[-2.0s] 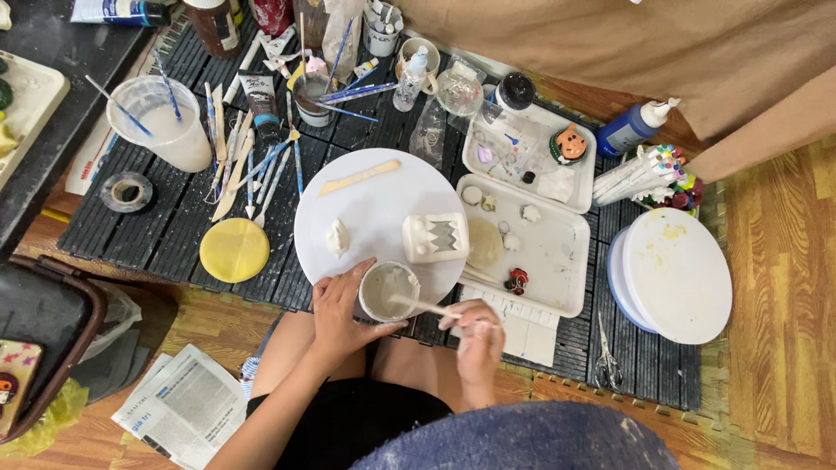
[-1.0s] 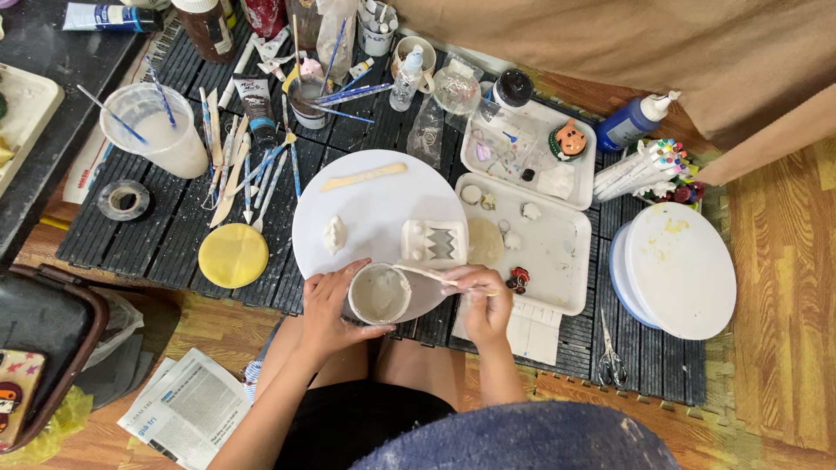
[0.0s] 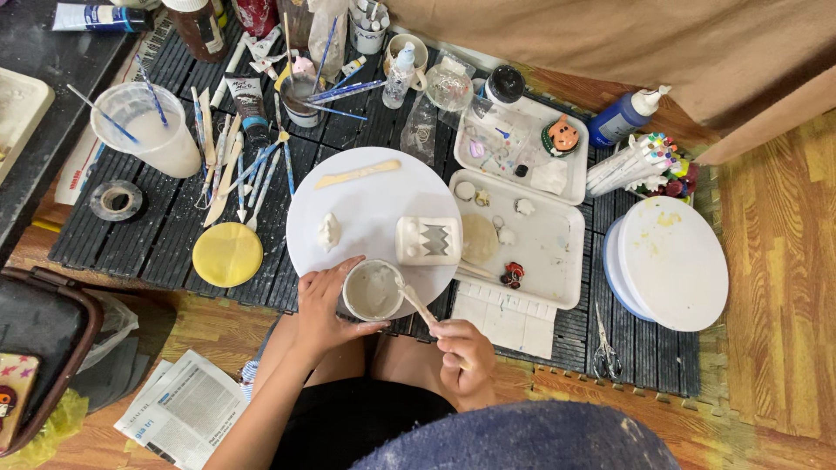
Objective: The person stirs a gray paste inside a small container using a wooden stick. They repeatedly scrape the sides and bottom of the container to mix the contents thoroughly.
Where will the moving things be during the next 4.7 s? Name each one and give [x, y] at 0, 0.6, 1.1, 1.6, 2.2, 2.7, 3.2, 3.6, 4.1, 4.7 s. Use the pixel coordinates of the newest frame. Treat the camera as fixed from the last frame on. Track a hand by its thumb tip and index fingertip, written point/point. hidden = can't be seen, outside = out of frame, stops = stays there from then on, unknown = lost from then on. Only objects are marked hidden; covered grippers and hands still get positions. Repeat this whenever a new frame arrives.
wooden stirring stick: [421, 307] [422, 288] [428, 309] [414, 328] [420, 336] [422, 279] [413, 301] [408, 288] [407, 299] [413, 285]
right hand: [445, 357]/[444, 340] [453, 315]/[442, 305] [447, 332]/[444, 334] [403, 373]/[417, 355] [454, 351]/[444, 344] [447, 279]/[446, 273] [419, 299]/[421, 296] [422, 293]/[422, 289] [428, 295]/[421, 302] [433, 287]/[430, 294]

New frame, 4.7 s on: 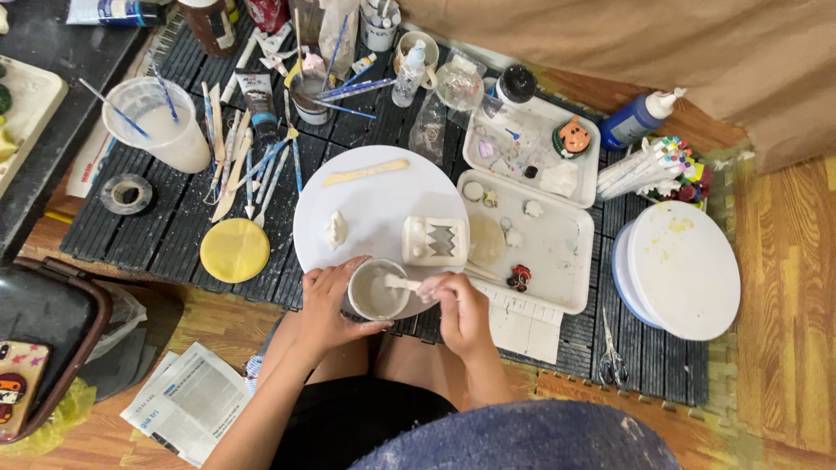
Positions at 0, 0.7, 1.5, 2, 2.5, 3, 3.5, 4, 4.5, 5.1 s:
small round container of gray paste: [378, 290] [375, 289] [375, 290] [376, 291] [376, 292] [359, 289] [279, 282] [165, 266] [158, 255] [250, 255]
wooden stirring stick: [417, 286] [402, 287] [416, 298] [422, 284] [446, 287] [406, 292] [321, 273] [200, 245] [188, 230] [274, 246]
round yellow lid: [234, 249] [234, 249] [234, 249] [234, 249] [234, 249] [234, 249] [234, 249] [234, 249] [198, 236] [183, 241]
left hand: [388, 325]/[367, 263] [384, 325]/[365, 262] [385, 327]/[361, 261] [384, 327]/[358, 258] [385, 327]/[362, 263] [369, 323]/[343, 264] [307, 303]/[258, 258] [206, 273]/[132, 254] [198, 260]/[120, 245] [283, 275]/[222, 242]
right hand: [437, 289]/[434, 296] [431, 284]/[428, 289] [436, 295]/[423, 292] [462, 293]/[446, 291] [493, 289]/[482, 293] [434, 291]/[428, 296] [328, 288]/[329, 245] [314, 251]/[307, 232] [231, 288]/[215, 252] [295, 246]/[297, 212]

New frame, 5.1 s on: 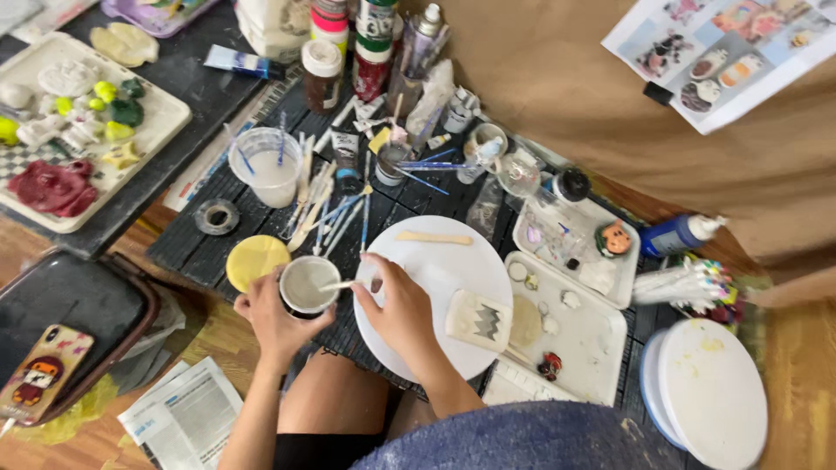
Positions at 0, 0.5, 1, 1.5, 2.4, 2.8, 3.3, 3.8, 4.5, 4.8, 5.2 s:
small round container of gray paste: [308, 286] [320, 296] stops
wooden stirring stick: [340, 285] [331, 290] [330, 298] [346, 306] [347, 299] [343, 299] [352, 319] [368, 327] [349, 298] [353, 292] [345, 290]
left hand: [333, 310]/[288, 270] [346, 316]/[301, 274] [350, 308]/[302, 268] [350, 313]/[303, 270] stops
right hand: [357, 288]/[367, 258] [332, 291]/[335, 286] [335, 302]/[337, 297] [351, 307]/[353, 304] [356, 301]/[355, 297] [347, 308]/[347, 302] [357, 340]/[357, 327] [383, 350]/[380, 336] [355, 285]/[356, 289] [370, 282]/[369, 283] [350, 289]/[351, 283]

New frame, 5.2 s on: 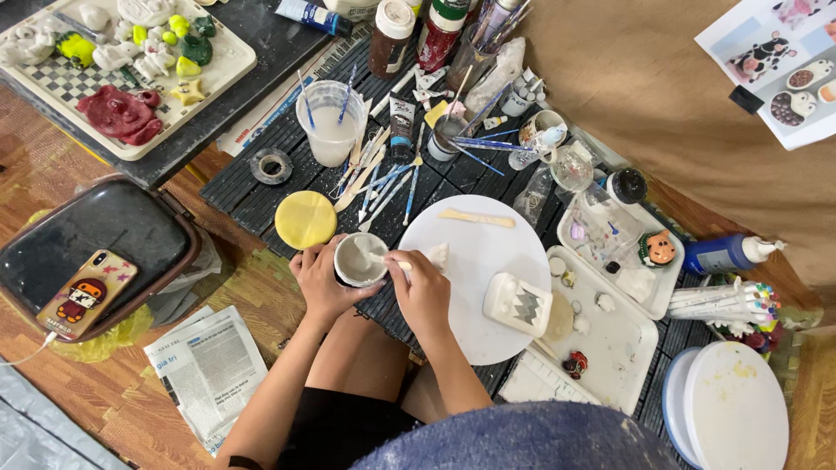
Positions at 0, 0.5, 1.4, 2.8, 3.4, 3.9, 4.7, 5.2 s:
wooden stirring stick: [385, 261] [392, 278] [377, 278] [388, 269] [388, 284] [386, 281] [386, 266] [372, 271]
right hand: [391, 261]/[392, 256] [401, 291]/[397, 279] [381, 286]/[380, 281] [404, 281]/[397, 271] [400, 288]/[393, 282] [393, 276]/[391, 283] [391, 277]/[392, 268] [379, 285]/[377, 282]

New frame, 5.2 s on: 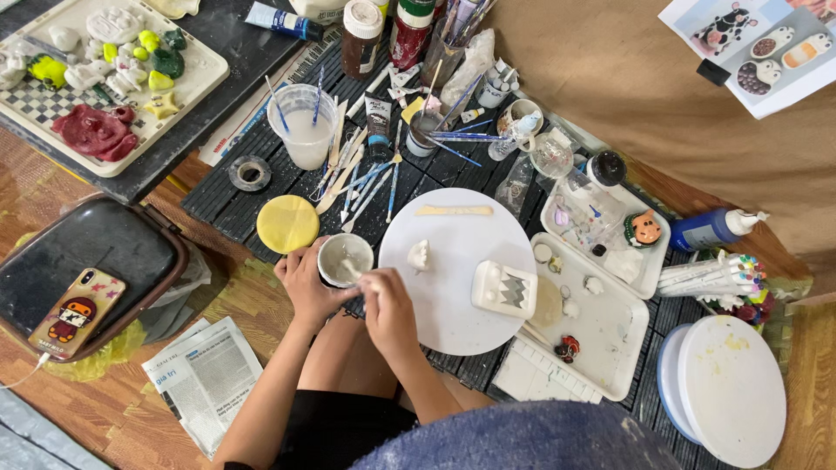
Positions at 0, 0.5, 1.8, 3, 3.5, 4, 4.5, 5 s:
right hand: [364, 286]/[363, 283] [361, 278]/[357, 274] [369, 276]/[371, 272] [372, 270]/[371, 269] [371, 272]/[369, 275] [366, 276]/[366, 276] [366, 277]/[367, 278] [376, 278]/[369, 270]

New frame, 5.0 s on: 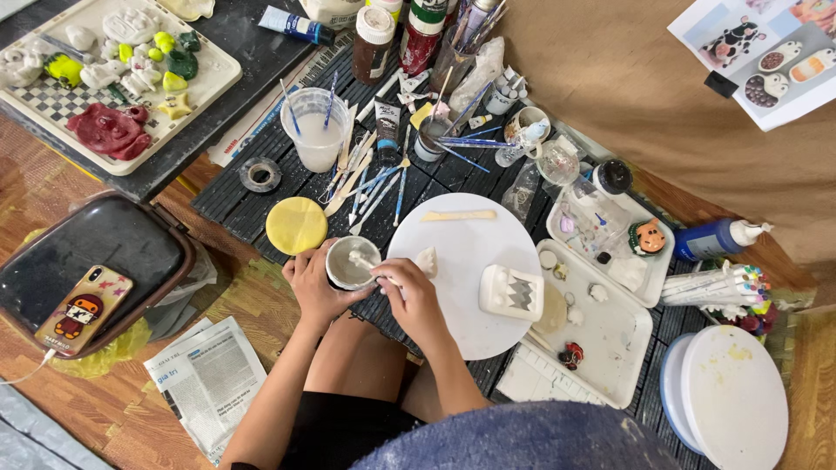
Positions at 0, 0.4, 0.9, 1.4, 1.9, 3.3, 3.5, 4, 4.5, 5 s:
small round container of gray paste: [353, 264] [352, 263] [352, 262] [353, 286] [435, 358] [464, 351] stops
wooden stirring stick: [375, 268] [372, 256] [364, 273] [377, 294] [475, 371] [509, 390] [513, 394] [516, 395] [516, 386] [515, 373]
left hand: [373, 283]/[338, 241] [376, 285]/[339, 241] [377, 283]/[339, 243] [376, 312]/[341, 259] [440, 397]/[429, 322] [468, 383]/[459, 320] stops
right hand: [382, 279]/[375, 271] [380, 263]/[380, 257] [370, 275]/[367, 273] [390, 304]/[384, 299] [497, 382]/[487, 368] [529, 404]/[526, 399] [536, 409]/[533, 404] [547, 413]/[541, 410] [565, 406]/[551, 398] [562, 390]/[548, 390]

